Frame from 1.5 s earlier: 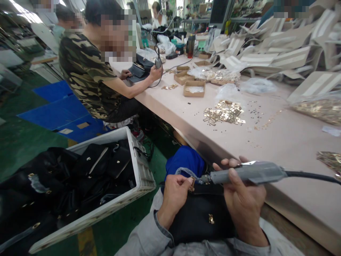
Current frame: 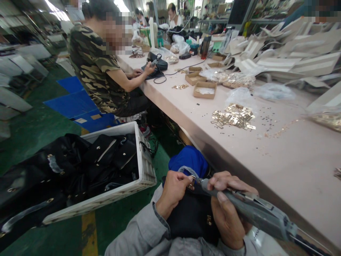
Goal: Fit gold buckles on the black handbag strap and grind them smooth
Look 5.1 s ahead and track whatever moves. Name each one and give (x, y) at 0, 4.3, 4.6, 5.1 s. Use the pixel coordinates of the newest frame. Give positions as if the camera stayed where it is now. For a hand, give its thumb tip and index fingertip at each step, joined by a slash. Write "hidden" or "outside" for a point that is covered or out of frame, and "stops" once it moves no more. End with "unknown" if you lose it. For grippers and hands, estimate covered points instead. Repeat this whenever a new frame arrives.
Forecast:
grey corded rotary tool: (246, 206) outside (295, 194) (263, 190)
gold buckle: (191, 183) (197, 176) (202, 179) (201, 180)
black handbag: (193, 215) (213, 194) (209, 212) (205, 215)
left hand: (193, 177)/(193, 185) (202, 177)/(198, 180) (205, 181)/(201, 181) (205, 183)/(203, 184)
right hand: (221, 192)/(235, 185) outside (283, 186)/(291, 179) (246, 183)/(258, 176)

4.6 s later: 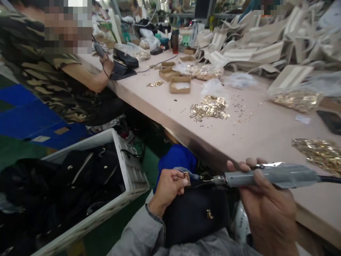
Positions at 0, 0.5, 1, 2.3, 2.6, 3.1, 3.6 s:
grey corded rotary tool: (266, 176) (240, 179) (236, 178) (231, 181) (230, 180) (231, 186) (212, 178)
black handbag: (197, 212) (193, 216) (193, 217) (188, 219) (188, 219) (190, 219) (191, 220)
left hand: (189, 180)/(186, 181) (190, 182)/(188, 183) (189, 183)/(188, 184) (185, 180)/(179, 180) (184, 180)/(180, 180) (188, 180)/(184, 180) (189, 180)/(188, 182)
right hand: (256, 171)/(262, 162) (225, 176)/(234, 165) (221, 175)/(231, 165) (220, 173)/(229, 168) (220, 172)/(228, 168) (210, 180)/(224, 170) (193, 184)/(199, 168)

